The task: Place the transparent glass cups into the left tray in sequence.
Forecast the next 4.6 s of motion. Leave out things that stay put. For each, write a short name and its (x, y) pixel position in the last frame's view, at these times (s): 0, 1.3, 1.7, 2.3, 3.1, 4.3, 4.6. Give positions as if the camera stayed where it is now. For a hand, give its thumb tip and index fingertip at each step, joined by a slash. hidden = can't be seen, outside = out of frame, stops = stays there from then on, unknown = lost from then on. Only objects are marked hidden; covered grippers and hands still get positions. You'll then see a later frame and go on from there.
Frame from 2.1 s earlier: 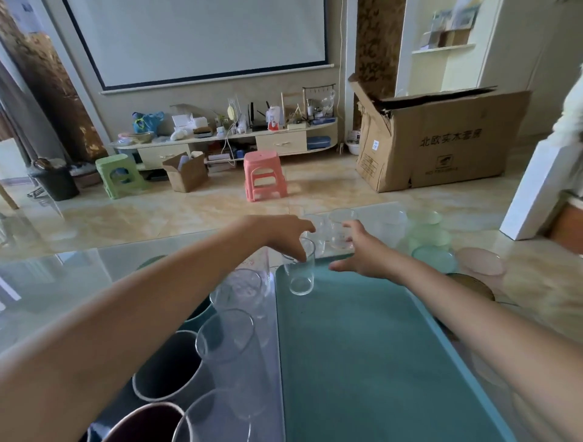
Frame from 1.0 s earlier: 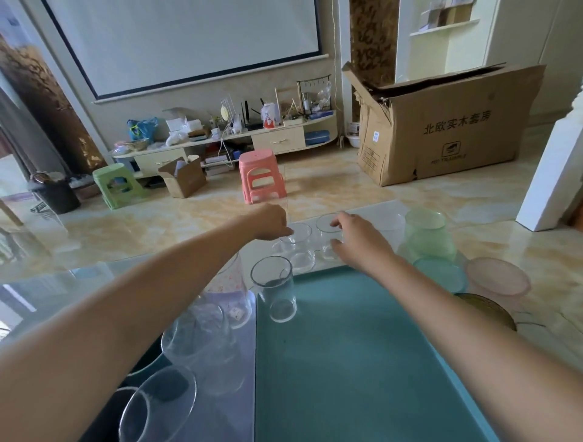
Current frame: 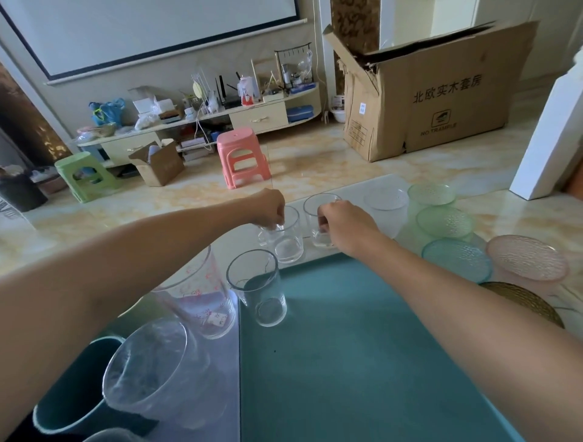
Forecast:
clear glass tumbler: (322, 219) (265, 379) (260, 390) stops
clear glass tumbler: (268, 234) (170, 301) (171, 308) (262, 423) outside outside outside
clear glass tumbler: (285, 235) (223, 293) (229, 306) outside outside outside outside
left hand: (275, 222)/(277, 222) (226, 237)/(220, 238) (228, 250)/(223, 249) (329, 357)/(319, 336) outside (246, 331)/(261, 300) (246, 326)/(234, 326)
right hand: (333, 219)/(325, 225) (282, 384)/(274, 389) (282, 389)/(273, 347) outside/(343, 371) outside outside outside

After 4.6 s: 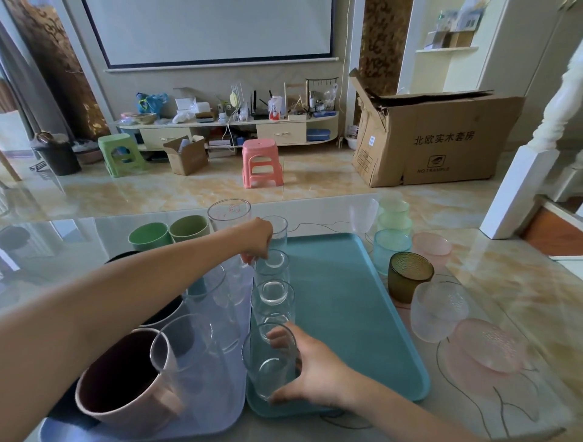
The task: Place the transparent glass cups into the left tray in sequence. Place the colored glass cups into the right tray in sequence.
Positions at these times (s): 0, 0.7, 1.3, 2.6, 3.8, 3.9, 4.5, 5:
clear glass tumbler: (272, 274) (272, 274) (273, 277) (286, 271) stops
amber textured glass cup: (409, 276) (409, 276) (409, 276) (405, 279) (320, 219) (317, 223) (306, 236) (304, 229)
frosted white glass cup: (438, 311) (438, 311) (438, 311) (438, 311) (426, 310) (426, 310) (425, 308) (390, 273)
left hand: (264, 253)/(256, 253) (272, 235)/(267, 234) (265, 285)/(264, 282) (346, 240)/(358, 235) (314, 231)/(316, 228) (312, 236)/(312, 231) (307, 246)/(302, 240) (394, 272)/(388, 249)
right hand: (267, 395)/(269, 336) (266, 391)/(267, 331) (266, 393)/(267, 331) (390, 304)/(385, 288) (429, 322)/(430, 325) (429, 321)/(426, 324) (429, 319)/(423, 318) (404, 261)/(397, 270)

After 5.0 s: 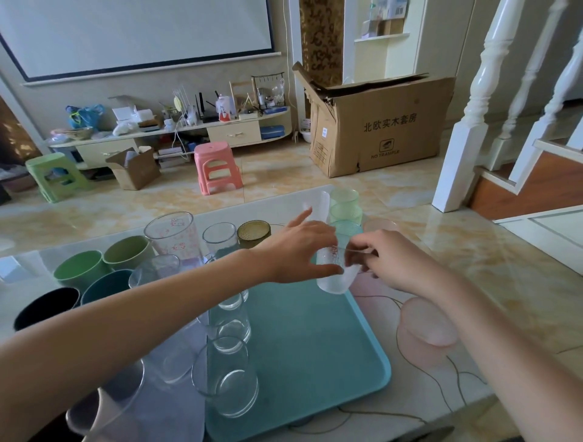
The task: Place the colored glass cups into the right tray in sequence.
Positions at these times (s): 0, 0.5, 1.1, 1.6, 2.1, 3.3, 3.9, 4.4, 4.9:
frosted white glass cup: (337, 269) (264, 249) (265, 266) (266, 270) hidden (265, 266) stops
pink textured glass cup: (426, 331) (426, 331) (426, 331) (426, 331) (427, 334) (274, 303) (268, 301) stops
blue textured glass cup: (346, 232) (346, 232) (346, 232) (346, 232) (346, 232) (346, 232) (346, 232) (346, 241) (327, 278)
pink textured glass cup: (381, 228) (381, 228) (381, 228) (381, 228) (381, 228) (381, 228) (374, 241) (381, 244) (379, 259)
left hand: (342, 266)/(337, 243) (270, 256)/(261, 255) (271, 277)/(251, 276) (270, 287)/(263, 270) (330, 283)/(320, 273) (269, 314)/(269, 309) (310, 270)/(301, 264) (340, 248)/(346, 242) (314, 316)/(333, 299)
right hand: (350, 254)/(344, 264) (353, 261)/(334, 213) (361, 271)/(343, 250) (375, 267)/(360, 254) (428, 314)/(411, 294) (336, 251)/(333, 256) (392, 245)/(374, 232) (401, 252)/(390, 243) (397, 263)/(388, 265)

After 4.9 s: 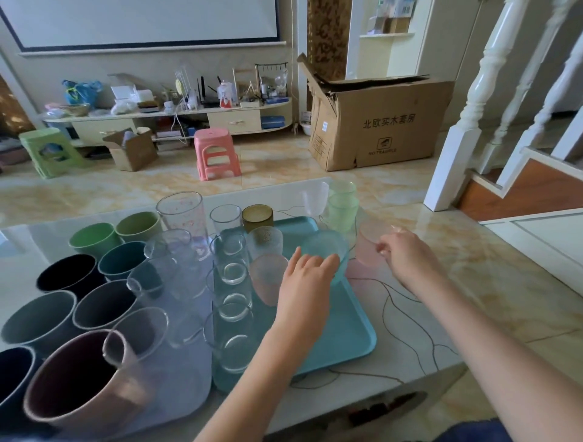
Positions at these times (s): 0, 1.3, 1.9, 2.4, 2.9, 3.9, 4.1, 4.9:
blue textured glass cup: (325, 256) (285, 324) stops
pink textured glass cup: (373, 242) (330, 247) (300, 208) (295, 215) (292, 210) stops
green textured glass cup: (342, 212) (342, 212) (342, 212) (342, 212) (342, 212) (361, 197) (362, 191) (306, 226)
green textured glass cup: (343, 190) (343, 190) (343, 190) (343, 190) (343, 190) (346, 180) (340, 178) (240, 197)
frosted white glass cup: (315, 198) (315, 198) (315, 198) (315, 198) (321, 204) (332, 215) (326, 226) (266, 249)
left hand: (312, 289)/(330, 274) (302, 262)/(311, 233) (289, 207)/(293, 207) (294, 214)/(288, 215) (334, 195)/(325, 183) (347, 186)/(342, 183) (352, 181)/(336, 180) (235, 184)/(241, 207)
right hand: (388, 248)/(380, 250) (347, 244)/(340, 243) (336, 234)/(321, 212) (336, 234)/(325, 225) (353, 240)/(339, 233) (364, 223)/(363, 182) (347, 213)/(367, 163) (294, 247)/(313, 223)

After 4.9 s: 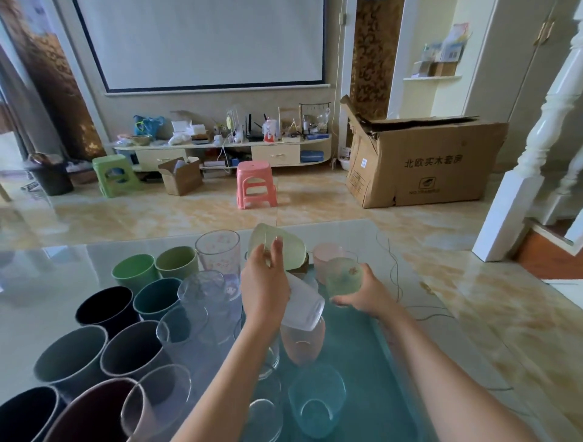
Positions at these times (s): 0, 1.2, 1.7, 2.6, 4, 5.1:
green textured glass cup: (343, 279) (399, 295) stops
green textured glass cup: (278, 247) (328, 259) (365, 321) (406, 338) stops
frosted white glass cup: (300, 303) (324, 337) (308, 309) (325, 338) (365, 396) (422, 398)
left hand: (274, 234)/(278, 256) (351, 263)/(326, 280) (336, 244)/(312, 250) (355, 275)/(335, 274) (299, 354)/(295, 354) (241, 424)/(222, 376)
right hand: (329, 301)/(351, 274) (331, 296)/(337, 238) (356, 358)/(369, 313) (336, 351)/(348, 289) (359, 428)/(363, 354) (406, 377)/(408, 392)

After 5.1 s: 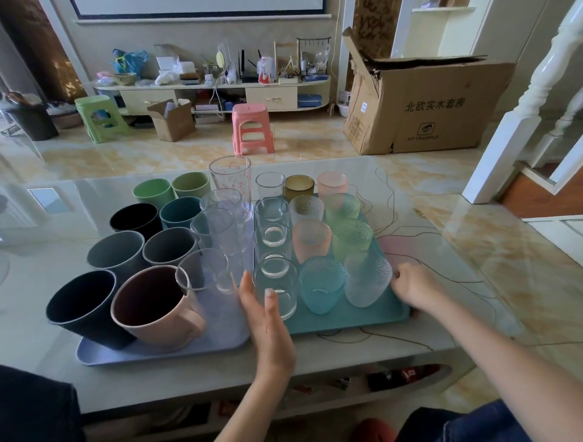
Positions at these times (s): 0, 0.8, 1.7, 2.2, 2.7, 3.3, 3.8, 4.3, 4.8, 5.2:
teal plastic tray: (324, 255) (368, 253) (363, 257) stops
left hand: (270, 289)/(248, 267) (308, 259)/(304, 242) (278, 209)/(293, 208) (291, 183)/(304, 185) (307, 175)/(333, 183) (305, 166)/(341, 182) (315, 160)/(338, 189) (310, 164)/(342, 188) stops
right hand: (397, 275)/(398, 285) (439, 284)/(446, 296) (437, 214)/(422, 221) (425, 177)/(407, 178) (406, 171)/(383, 180) (405, 162)/(372, 179) (395, 161)/(362, 189) (412, 163)/(369, 183) (409, 168)/(371, 184) (406, 168)/(368, 186)

